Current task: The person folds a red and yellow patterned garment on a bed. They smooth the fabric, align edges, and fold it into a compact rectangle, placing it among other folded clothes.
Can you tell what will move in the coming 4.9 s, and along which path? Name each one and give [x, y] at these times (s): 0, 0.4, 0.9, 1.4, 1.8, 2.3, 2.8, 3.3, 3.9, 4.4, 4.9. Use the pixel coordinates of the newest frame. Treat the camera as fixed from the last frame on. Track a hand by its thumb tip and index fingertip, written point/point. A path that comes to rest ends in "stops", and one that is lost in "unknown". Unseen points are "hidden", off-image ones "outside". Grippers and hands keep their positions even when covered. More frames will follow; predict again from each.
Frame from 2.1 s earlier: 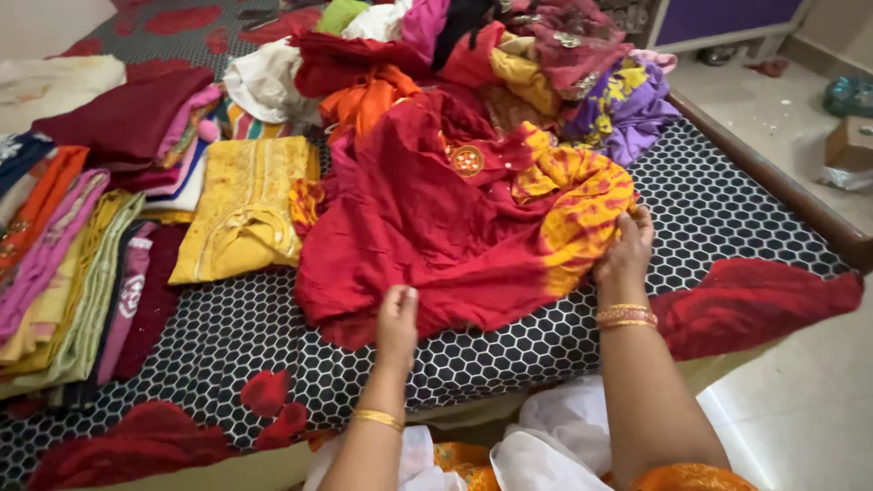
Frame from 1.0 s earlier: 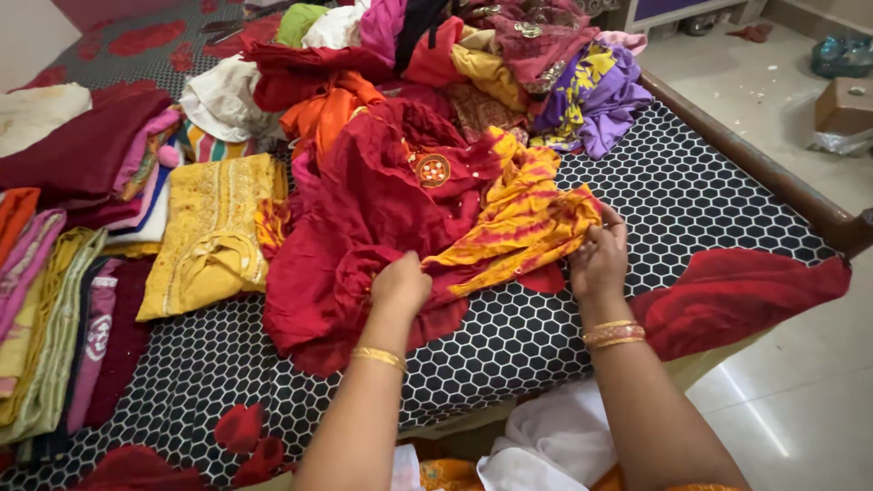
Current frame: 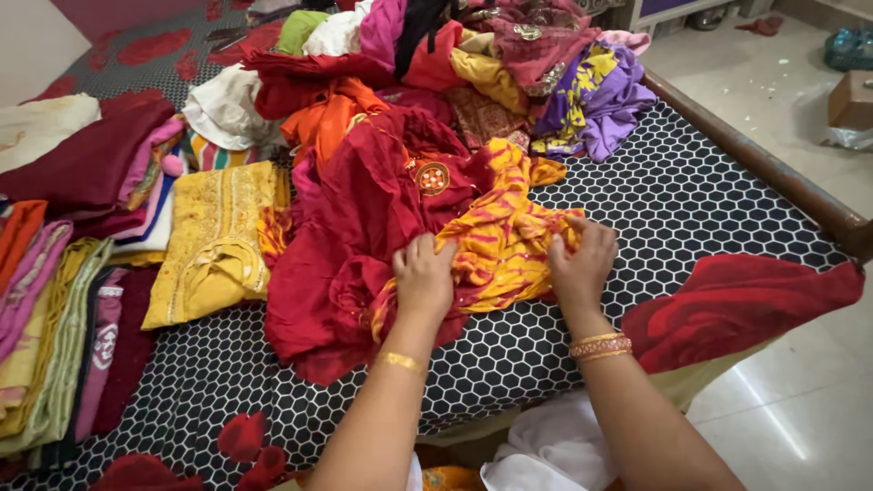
red and yellow tie-dye garment: [409, 229] [414, 232] [411, 237] [397, 234] [384, 241] [373, 245] [375, 253] [373, 254] [384, 257] [403, 250] [407, 262]
left hand: [444, 260]/[447, 240] [426, 257]/[408, 255] [395, 227]/[396, 218] [432, 251]/[427, 237] [444, 260]/[444, 253] [436, 259]/[435, 256] [474, 285]/[476, 274] [467, 285]/[475, 276] [389, 311]/[393, 287] [457, 328]/[438, 288] [327, 293]/[312, 287]
right hand: [558, 238]/[572, 222] [563, 245]/[570, 228] [551, 251]/[557, 246] [549, 257]/[553, 251] [482, 273]/[479, 262] [494, 294]/[491, 282] [484, 283]/[493, 268] [488, 280]/[490, 273] [691, 113]/[687, 108] [745, 70]/[745, 62] [750, 70]/[753, 59]

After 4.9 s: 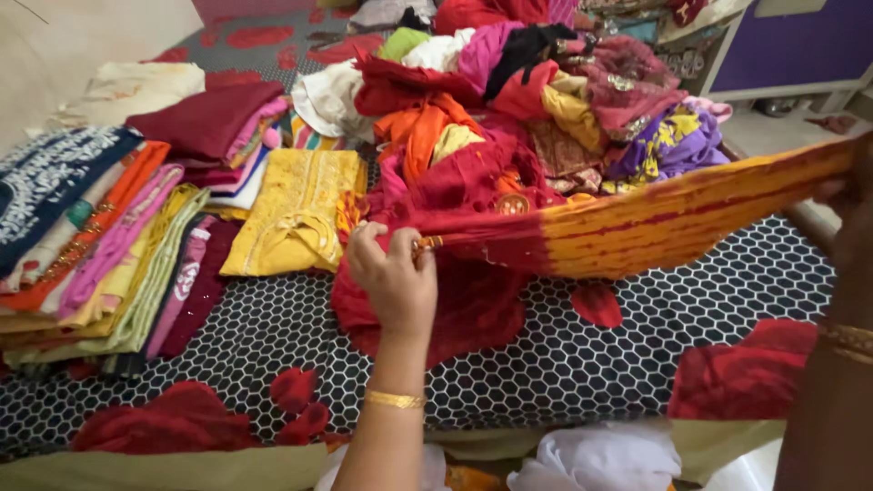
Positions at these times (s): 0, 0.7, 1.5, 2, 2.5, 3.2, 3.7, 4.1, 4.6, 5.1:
red and yellow tie-dye garment: [498, 239] [499, 231] [496, 270] [494, 212] [514, 166] [541, 255] [542, 294] [538, 290] [532, 273] [532, 262]
left hand: [426, 249]/[417, 240] [399, 241]/[388, 231] [417, 271]/[405, 246] [306, 184]/[274, 183] [346, 97]/[337, 44] [454, 320]/[464, 305] [465, 400]/[475, 403] [482, 387]/[488, 393] [447, 345]/[453, 338] [563, 311]/[571, 290]
right hand: [835, 133]/[840, 125] [840, 122]/[851, 108] [773, 191]/[772, 179] [860, 166]/[855, 164] outside/[872, 163] outside outside outside/[861, 273] [789, 252]/[807, 232] [656, 263]/[640, 249]

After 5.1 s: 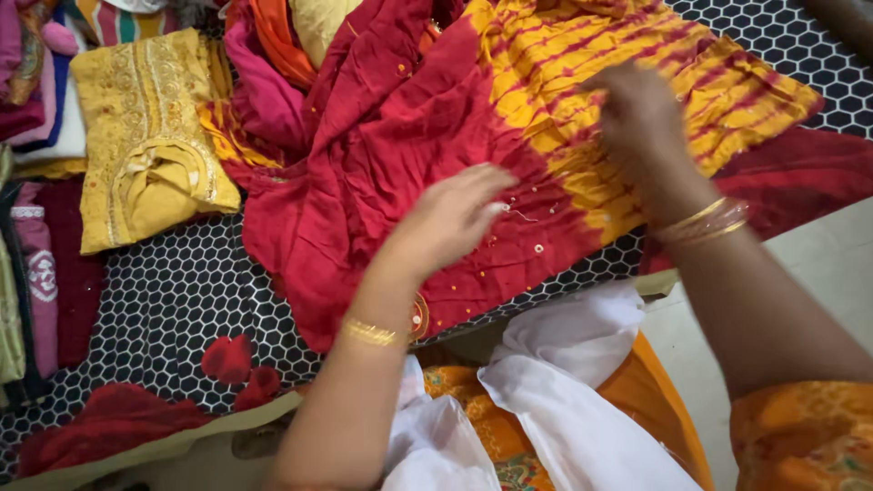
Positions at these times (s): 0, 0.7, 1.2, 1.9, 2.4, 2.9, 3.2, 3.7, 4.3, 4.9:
red and yellow tie-dye garment: [450, 150] [459, 152] [464, 148] [473, 147] [469, 142] [470, 136] [461, 140] [457, 139] [452, 134] [449, 132]
left hand: [502, 207]/[508, 174] [517, 145]/[499, 102] [516, 147]/[498, 104] [496, 212]/[484, 170] [444, 180]/[435, 175] [516, 185]/[506, 135] [568, 210]/[556, 154] [565, 214]/[555, 156] [565, 211]/[555, 155] [563, 207]/[552, 150]
right hand: [610, 99]/[588, 83] [567, 112]/[552, 71] outside [730, 68]/[732, 47] [719, 13]/[717, 19] [666, 34]/outside [602, 131]/[601, 85] [740, 20]/[744, 35] [690, 36]/[712, 18] [670, 42]/[680, 17]

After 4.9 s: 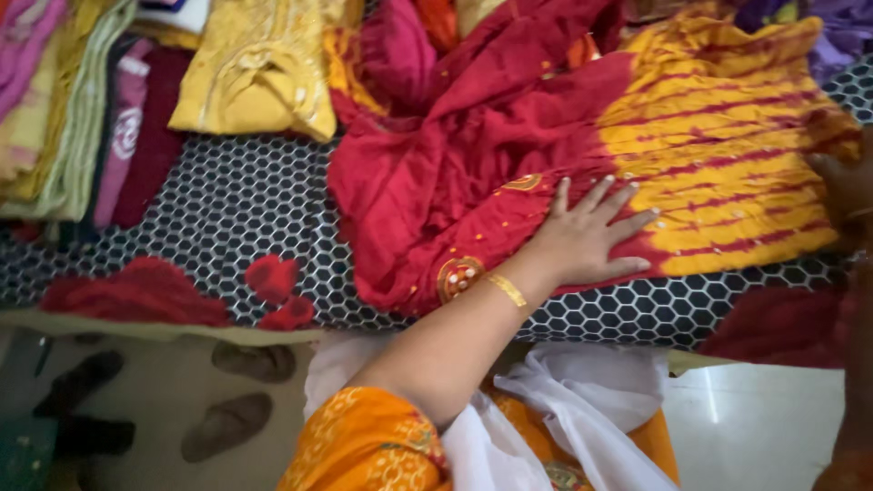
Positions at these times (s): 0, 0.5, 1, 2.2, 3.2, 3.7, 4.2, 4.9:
red and yellow tie-dye garment: [559, 157] [550, 159] [534, 172] [455, 158] [436, 166] [482, 146] [467, 150] [427, 156]
left hand: [645, 269]/[655, 213] [575, 252]/[575, 202] [356, 154]/[334, 132] [247, 265]/[233, 222] [236, 190]/[216, 180] [223, 159]/[202, 149] [229, 175]/[220, 170] [225, 176]/[217, 170]
right hand: [803, 155]/[823, 135] [586, 180]/[598, 142] [476, 207]/[462, 164] [365, 108]/[360, 95] [302, 194]/[276, 167] [315, 263]/[303, 247] [380, 84]/[386, 75] [218, 31]/outside

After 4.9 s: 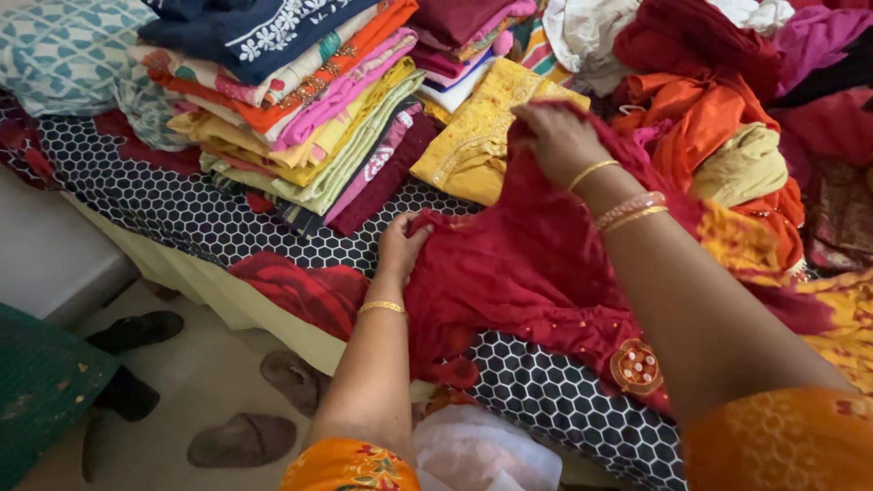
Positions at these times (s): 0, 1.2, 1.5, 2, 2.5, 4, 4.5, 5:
red and yellow tie-dye garment: [634, 293] [619, 288] [610, 278] [628, 281] [650, 293] [652, 290] [688, 316] [712, 333]
left hand: [432, 228]/[427, 220] [429, 225]/[423, 219] [430, 225]/[425, 221] [428, 224]/[421, 218] [426, 222]/[422, 220] [430, 219]/[417, 211] [482, 334]/[477, 308] [412, 292]/[422, 286]
right hand: [528, 138]/[518, 109] [553, 171]/[554, 167] [542, 94]/[551, 80] [615, 187]/[621, 167] [578, 205]/[578, 203] [595, 312]/[592, 299] [638, 321]/[643, 297] [645, 336]/[647, 322]

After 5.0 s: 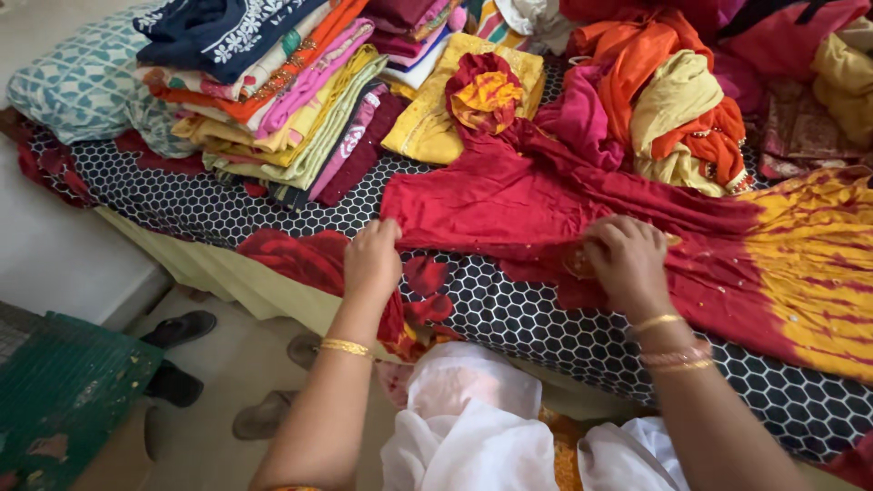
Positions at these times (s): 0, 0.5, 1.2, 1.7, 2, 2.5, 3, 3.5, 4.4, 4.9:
red and yellow tie-dye garment: [641, 232] [649, 236] [615, 229] [607, 225] [616, 212] [616, 225] [616, 220] [628, 227] [662, 248] [657, 248]
left hand: [388, 241]/[395, 235] [376, 224]/[366, 209] [391, 224]/[391, 217] [460, 176]/[455, 158] [393, 224]/[388, 198] [417, 191]/[411, 175] [393, 192]/[393, 199] [370, 195]/[359, 193] [548, 245]/[546, 217] [541, 240]/[542, 209]
right hand: [590, 247]/[590, 235] [593, 300]/[590, 302] [605, 250]/[616, 241] [467, 253]/[466, 243] [491, 248]/[484, 247] [566, 225]/[563, 206] [613, 258]/[618, 238] [640, 243]/[642, 233] [747, 279]/[746, 262] [739, 225]/[757, 193]

